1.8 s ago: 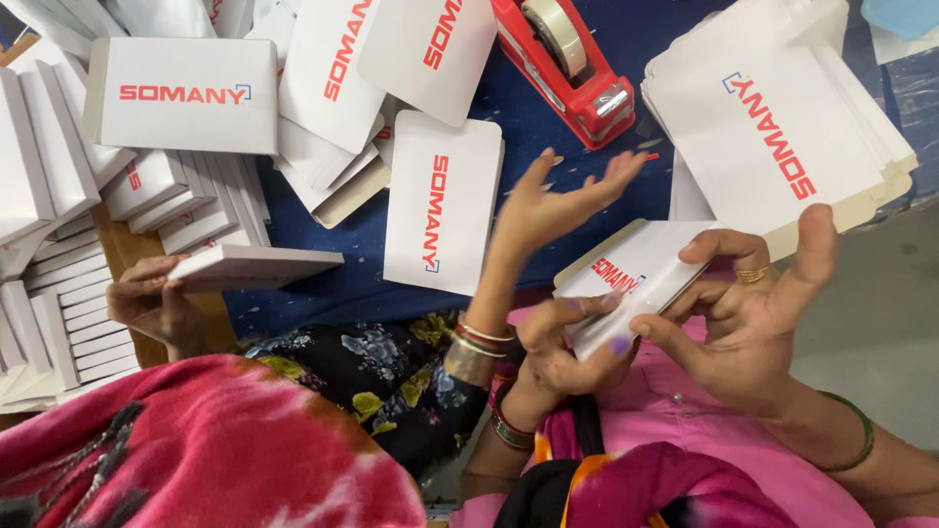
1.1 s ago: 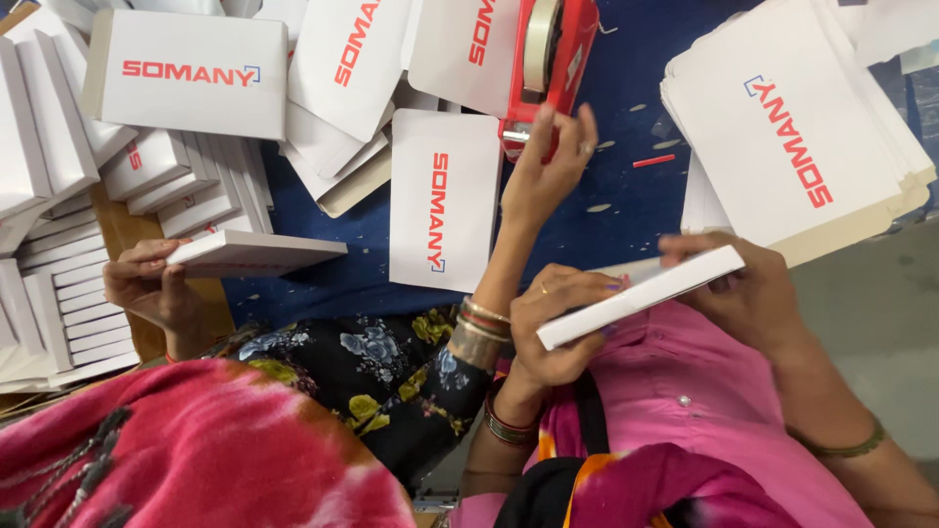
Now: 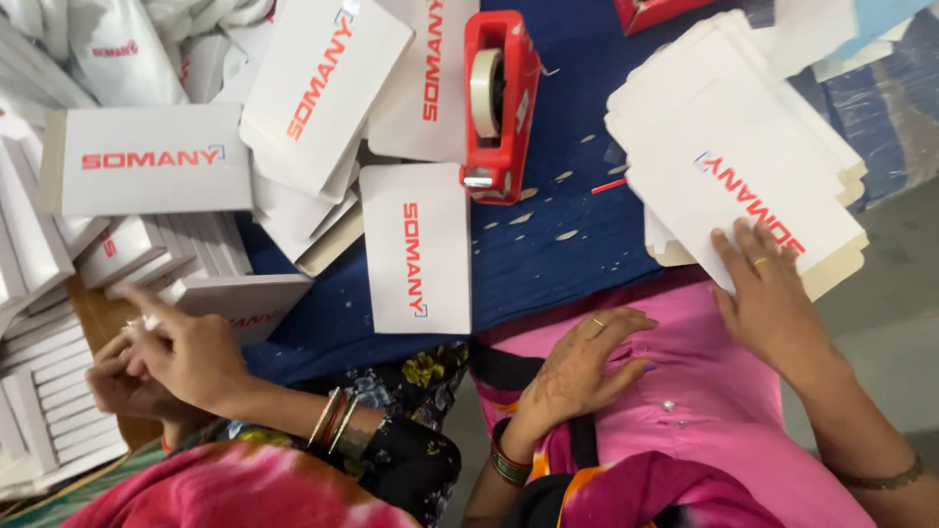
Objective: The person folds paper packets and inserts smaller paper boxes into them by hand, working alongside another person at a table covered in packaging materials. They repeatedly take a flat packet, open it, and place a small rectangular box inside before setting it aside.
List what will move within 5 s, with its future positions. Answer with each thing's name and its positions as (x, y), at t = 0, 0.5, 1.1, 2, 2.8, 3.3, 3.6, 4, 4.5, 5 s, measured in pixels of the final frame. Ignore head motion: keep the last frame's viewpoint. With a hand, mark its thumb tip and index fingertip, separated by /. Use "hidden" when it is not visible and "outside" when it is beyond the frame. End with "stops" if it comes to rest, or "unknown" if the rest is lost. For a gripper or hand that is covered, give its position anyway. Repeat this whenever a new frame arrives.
white SOMANY paper box: (745, 183) (572, 268) (671, 301) (661, 305) (616, 276) (616, 273) (582, 289) (588, 272) (582, 267) (607, 308)
left hand: (648, 368)/(648, 324) (553, 317)/(558, 290) (592, 353)/(638, 306) (595, 364)/(664, 260) (605, 333)/(558, 245) (615, 321)/(605, 277) (560, 305)/(561, 288) (565, 296)/(562, 283) (551, 312)/(551, 291) (553, 298)/(547, 273)
right hand: (719, 283)/(724, 229) (669, 297)/(692, 265) (668, 369)/(668, 314) (711, 335)/(681, 296) (676, 258)/(627, 184) (649, 278)/(628, 186) (655, 291)/(616, 211) (604, 285)/(612, 251) (619, 312)/(622, 278) (659, 296)/(702, 234)

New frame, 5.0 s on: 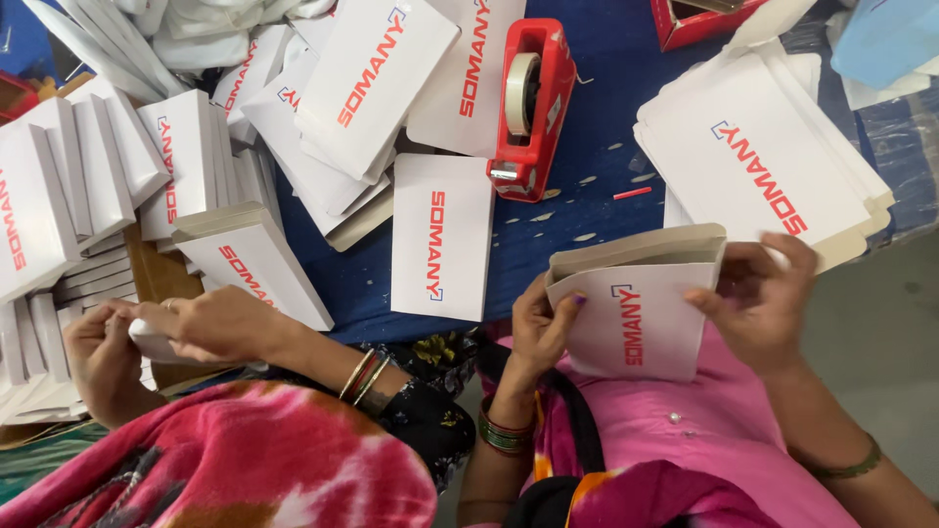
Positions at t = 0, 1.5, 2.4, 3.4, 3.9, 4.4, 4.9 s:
white SOMANY paper box: (634, 305) (684, 316) (692, 323) (564, 366) (535, 375) (538, 377) (543, 372)
left hand: (578, 295)/(574, 270) (632, 287)/(624, 276) (638, 323)/(658, 301) (535, 395)/(516, 403) (513, 412)/(497, 425) (516, 414)/(502, 423) (526, 405)/(504, 416)
right hand: (687, 299)/(736, 240) (764, 281)/(758, 268) (766, 309)/(749, 293) (596, 221)/(605, 182) (588, 155)/(584, 118) (566, 112)/(576, 124) (617, 170)/(614, 178)

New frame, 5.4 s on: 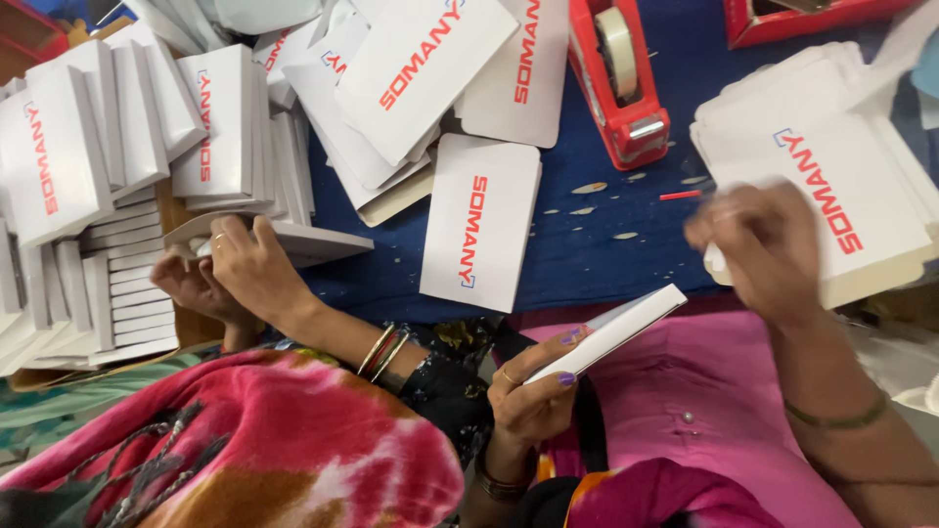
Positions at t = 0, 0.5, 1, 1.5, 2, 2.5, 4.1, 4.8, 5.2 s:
white SOMANY paper box: (605, 336) (661, 309) (676, 320) (696, 309) (695, 301) (664, 317) outside stops
white SOMANY paper box: (822, 186) (822, 186) (822, 186) (822, 186) (822, 186) (822, 186) (666, 241) (749, 349) (742, 350)
left hand: (579, 364)/(560, 372) (624, 343)/(620, 351) (645, 367)/(647, 372) (624, 346)/(624, 350) (617, 344)/(622, 307) (595, 341)/(594, 306) (648, 293)/(655, 269) (683, 398)/(745, 327) (637, 394)/(756, 309)
right hand: (719, 234)/(720, 233) (680, 350)/(677, 336) (684, 340)/(730, 256) (663, 334)/(745, 219) (660, 334)/(745, 224) (709, 334)/(714, 297) (791, 312)/(837, 265) (272, 228)/(284, 156) (244, 234)/(235, 191)

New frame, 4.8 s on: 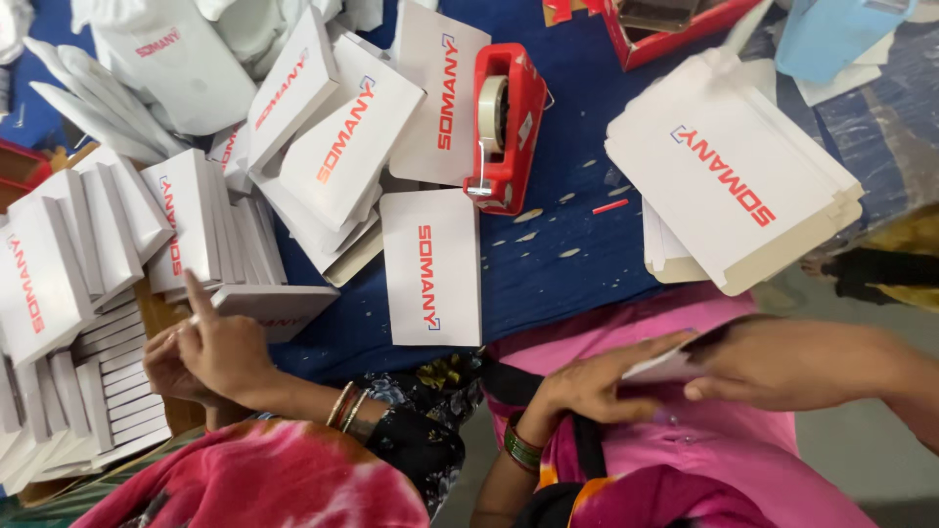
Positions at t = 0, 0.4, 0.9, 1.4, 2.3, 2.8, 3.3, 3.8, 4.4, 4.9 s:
white SOMANY paper box: (678, 356) (683, 356) (622, 285) (643, 255) (617, 268) (620, 257) (637, 303) (630, 314) (668, 312) (687, 331)
left hand: (643, 410)/(685, 330) (592, 416)/(697, 310) (597, 341)/(641, 257) (614, 307)/(565, 227) (599, 295)/(585, 273) (579, 303)/(564, 268) (573, 301)/(547, 261) (572, 317)/(561, 291) (594, 291)/(588, 281) (612, 307)/(620, 292)
right hand: (215, 326)/(217, 259) (211, 326)/(196, 289) (626, 284)/(587, 225) (721, 260)/(651, 220) (628, 301)/(636, 255) (641, 318)/(648, 285) (674, 281)/(734, 227) (679, 297)/(696, 270) (735, 249)/(731, 252) (776, 292)/(756, 282)

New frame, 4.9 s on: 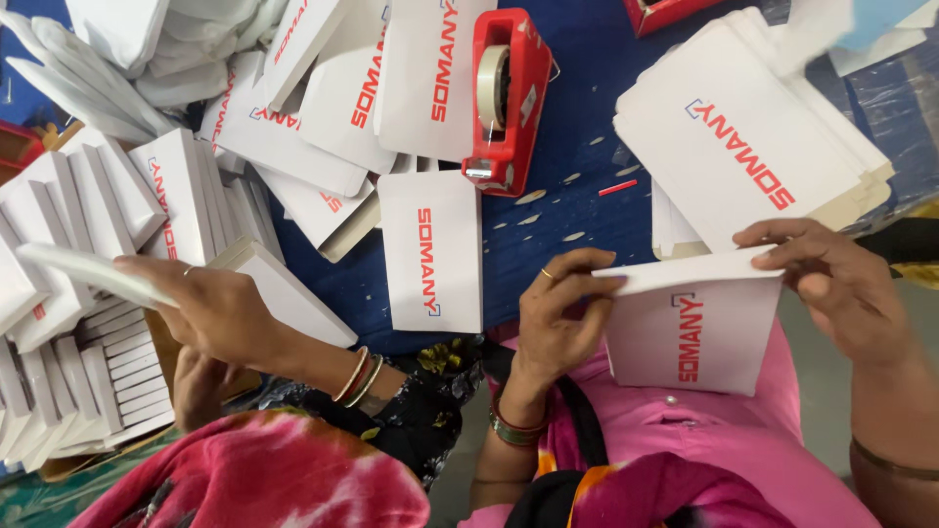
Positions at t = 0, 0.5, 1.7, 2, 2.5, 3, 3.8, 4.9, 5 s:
white SOMANY paper box: (690, 320) (706, 328) (679, 319) (562, 357) (550, 359) (555, 361) (577, 337) (585, 323) (585, 330)
red tape dispenser: (505, 103) (505, 103) (505, 103) (505, 103) (481, 112) (482, 135) stops
left hand: (612, 294)/(619, 278) (638, 317)/(653, 291) (635, 332)/(615, 314) (554, 380)/(522, 398) (539, 386)/(517, 403) (546, 385)/(518, 402) (177, 341)/(156, 345) (561, 356)/(538, 368) (565, 359)/(544, 372)
right hand: (788, 273)/(766, 262) (787, 288)/(775, 269) (757, 274)/(750, 255) (533, 215)/(548, 152) (571, 144)/(547, 116) (559, 105)/(566, 108) (590, 185)/(588, 197) (628, 379)/(616, 362) (620, 372)/(604, 354)

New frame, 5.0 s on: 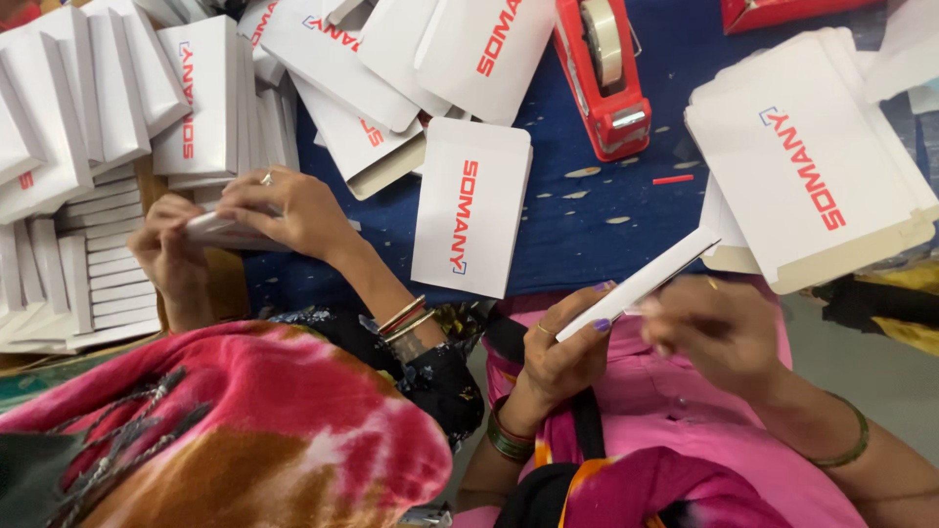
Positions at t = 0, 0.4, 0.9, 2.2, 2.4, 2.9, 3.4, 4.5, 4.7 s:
white SOMANY paper box: (638, 285) (649, 293) (646, 300) (669, 291) (668, 295) (638, 294) (626, 330) (519, 11) (484, 11)
left hand: (605, 313)/(593, 315) (618, 331)/(618, 335) (630, 339)/(631, 341) (660, 282)/(649, 295) (649, 281)/(636, 300) (615, 274)/(609, 289) (607, 322)/(599, 329) (582, 340)/(581, 334) (590, 333)/(588, 324)
right hand: (663, 331)/(652, 310) (656, 324)/(647, 297) (666, 320)/(695, 267) (694, 321)/(717, 276) (690, 322)/(714, 277) (650, 303)/(672, 264) (635, 334)/(657, 268) (575, 51)/outside (664, 133)/(688, 97)

